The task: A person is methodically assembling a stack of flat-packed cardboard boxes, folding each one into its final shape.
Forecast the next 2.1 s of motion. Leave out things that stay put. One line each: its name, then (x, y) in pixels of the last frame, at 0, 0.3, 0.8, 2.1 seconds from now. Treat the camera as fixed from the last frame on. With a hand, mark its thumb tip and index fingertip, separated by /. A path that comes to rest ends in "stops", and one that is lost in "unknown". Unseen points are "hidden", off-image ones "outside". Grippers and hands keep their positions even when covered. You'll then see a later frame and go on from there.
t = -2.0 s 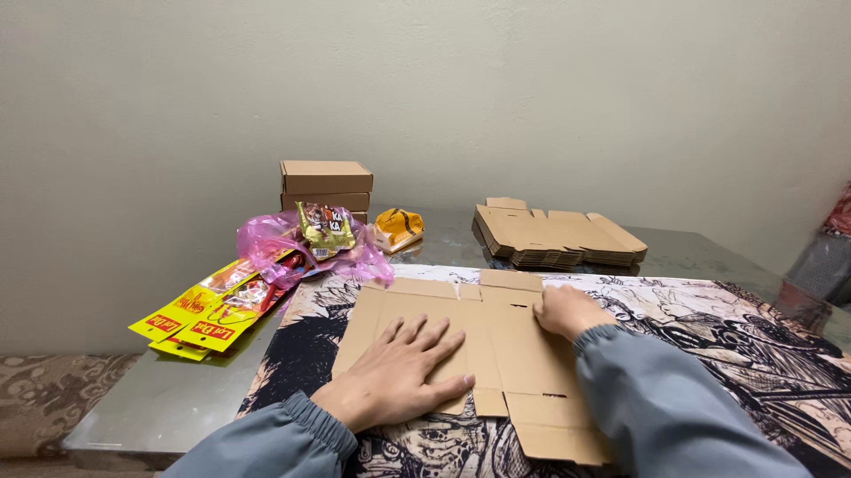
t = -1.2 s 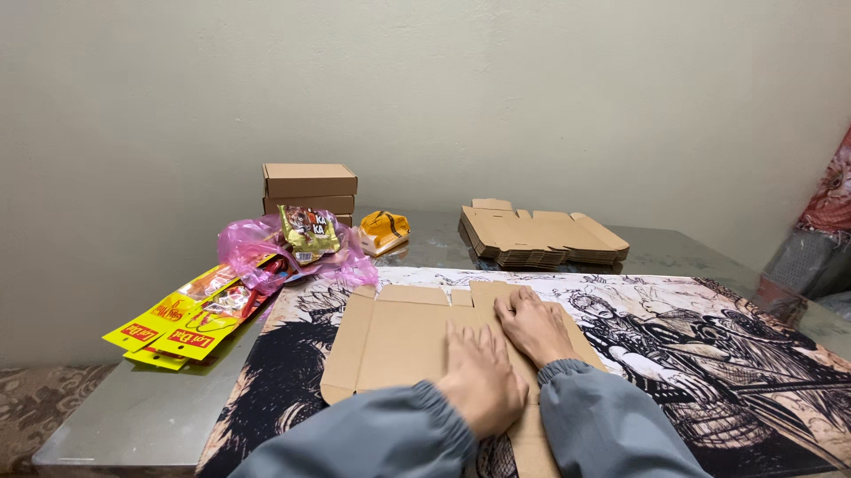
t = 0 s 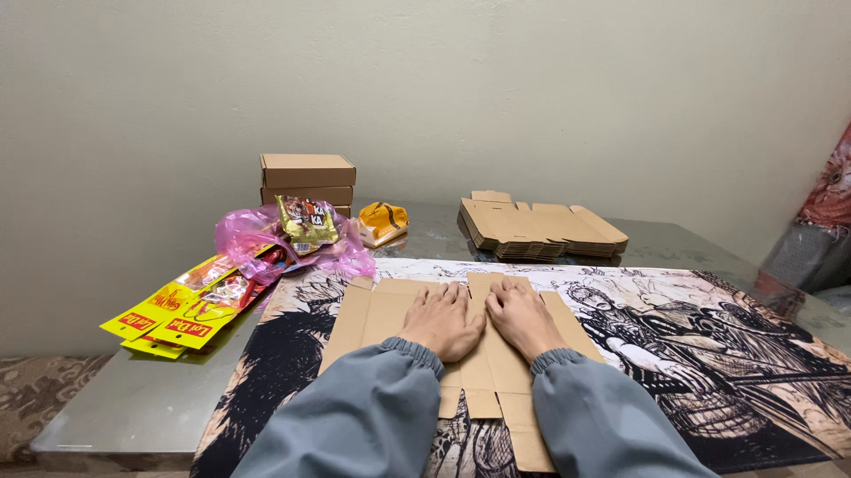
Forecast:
flat unfolded cardboard box blank: (463, 345) (465, 346) (466, 346) (550, 291)
left hand: (482, 315)/(465, 289) (475, 314)/(465, 293) (408, 307)/(411, 289) (379, 271)/(372, 260)
right hand: (488, 295)/(488, 291) (501, 305)/(504, 291) (562, 322)/(550, 303) (632, 332)/(624, 334)

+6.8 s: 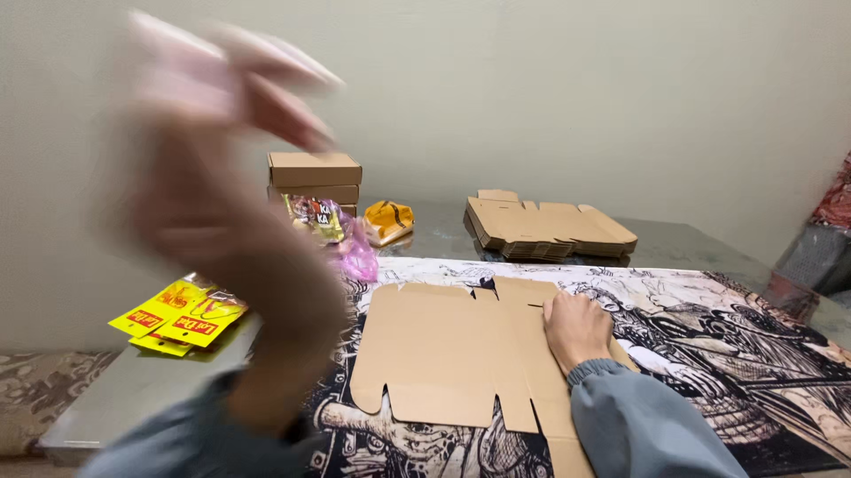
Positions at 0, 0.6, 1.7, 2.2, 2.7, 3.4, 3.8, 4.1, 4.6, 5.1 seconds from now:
left hand: outside/(232, 91) (513, 336)/(498, 307) (513, 335)/(500, 309) (512, 334)/(500, 318) (511, 335)/(502, 305) (514, 336)/(500, 316) (513, 337)/(498, 321) (513, 338)/(498, 322) (505, 325)/(502, 316) (502, 323)/(504, 311)
right hand: (558, 303)/(563, 327) (542, 309)/(552, 326) (526, 302)/(533, 322) (519, 300)/(522, 321) (503, 299)/(505, 302) (557, 312)/(566, 334) (545, 311)/(554, 337) (541, 309)/(552, 330) (509, 312)/(510, 325) (500, 301)/(502, 318)

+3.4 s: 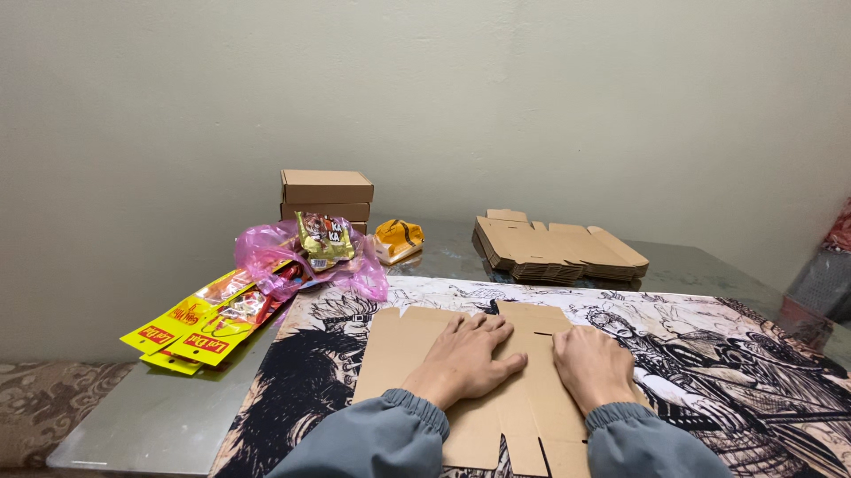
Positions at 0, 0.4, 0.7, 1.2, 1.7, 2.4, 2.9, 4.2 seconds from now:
flat unfolded cardboard box blank: (497, 382) (495, 382) (496, 382) (499, 381) (499, 382) (499, 382) (498, 382) (520, 381)
left hand: (525, 359)/(510, 337) (524, 360)/(509, 342) (524, 361)/(508, 344) (516, 347)/(512, 337) (513, 345)/(514, 332) (489, 342)/(493, 302) (487, 330)/(492, 313) (437, 352)/(428, 321)
right hand: (568, 334)/(576, 356) (556, 332)/(564, 360) (552, 330)/(562, 352) (519, 333)/(520, 347) (510, 322)/(512, 339) (501, 319)/(507, 346) (494, 319)/(498, 342) (514, 323)/(512, 337)

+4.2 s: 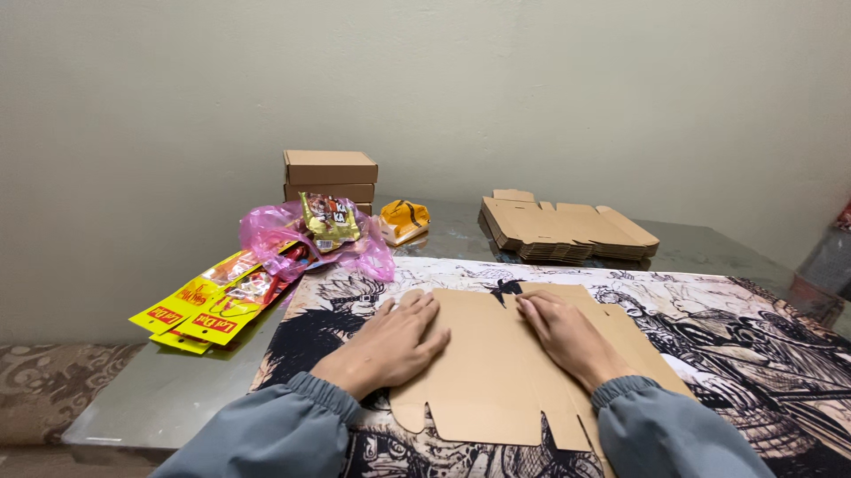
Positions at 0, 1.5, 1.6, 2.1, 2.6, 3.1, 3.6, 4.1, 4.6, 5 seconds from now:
left hand: (445, 332)/(435, 302) (445, 317)/(436, 324) (445, 316)/(438, 324) (446, 303)/(446, 292) (453, 291)/(449, 290) (458, 271)/(448, 274) (464, 269)/(445, 271) (462, 270)/(443, 273) (461, 261)/(454, 264) (463, 262)/(447, 272)
right hand: (523, 303)/(520, 318) (470, 302)/(477, 320) (471, 300)/(475, 317) (453, 305)/(456, 310) (453, 303)/(452, 309) (441, 316)/(442, 313) (427, 318)/(427, 317) (419, 326)/(418, 324) (414, 332)/(409, 330) (427, 346)/(421, 343)

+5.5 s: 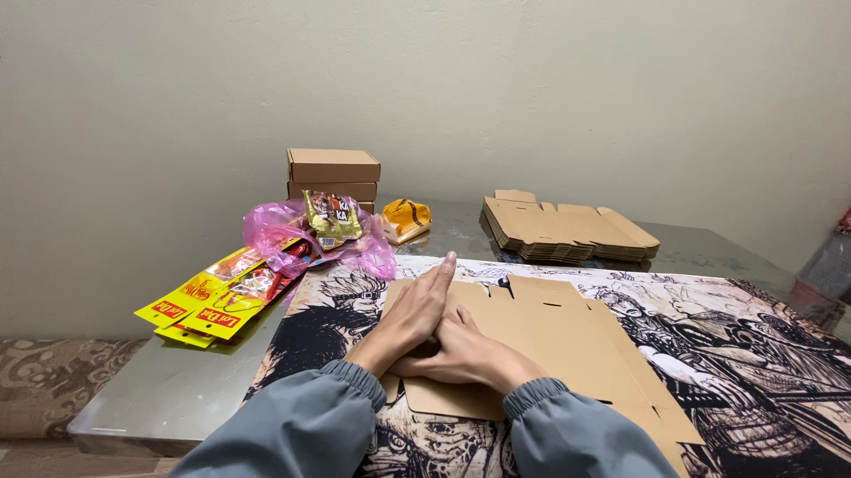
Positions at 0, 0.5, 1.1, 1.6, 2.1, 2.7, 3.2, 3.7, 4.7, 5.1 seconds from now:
flat unfolded cardboard box blank: (519, 353) (519, 354) (502, 352) (502, 351) (503, 352) (497, 348) stops
left hand: (452, 253)/(454, 270) (465, 269)/(452, 284) (472, 288)/(449, 289) (474, 297)/(453, 293) (475, 305)/(453, 291) (469, 304)/(449, 287) stops
right hand: (398, 370)/(403, 339) (425, 377)/(430, 335) (441, 380)/(447, 320) (457, 382)/(466, 319) (487, 390)/(479, 312) (472, 384)/(484, 308) (512, 392)/(497, 321) (487, 385)/(488, 316) (494, 383)/(498, 318) (531, 391)/(514, 326)

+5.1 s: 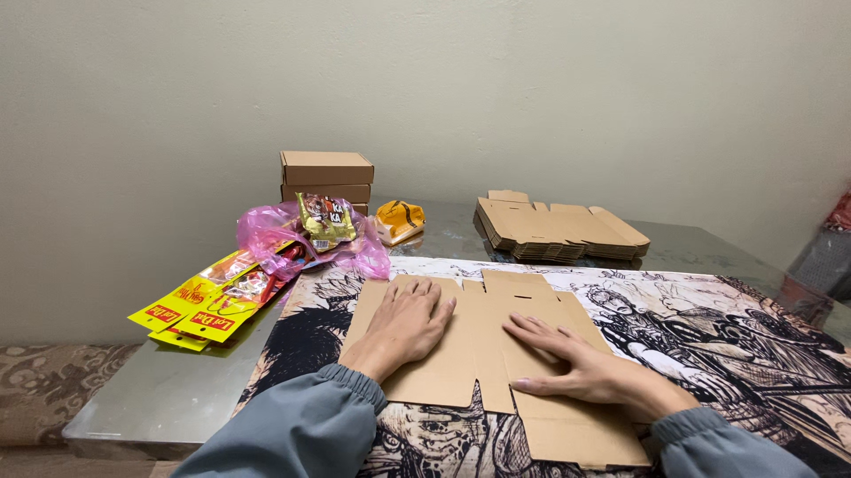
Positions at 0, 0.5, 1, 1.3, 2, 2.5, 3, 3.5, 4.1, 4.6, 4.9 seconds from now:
flat unfolded cardboard box blank: (485, 345) (467, 340) stops
left hand: (453, 301)/(439, 285) (491, 334)/(477, 306) (519, 379)/(494, 309) stops
right hand: (520, 387)/(503, 324) (511, 382)/(501, 322) (577, 385)/(555, 330) (583, 383)/(565, 329) (576, 408)/(555, 333) (521, 412)/(514, 329) (547, 414)/(531, 335) (560, 417)/(543, 336) (550, 413)/(537, 334) (546, 417)/(531, 334) (522, 411)/(509, 329)

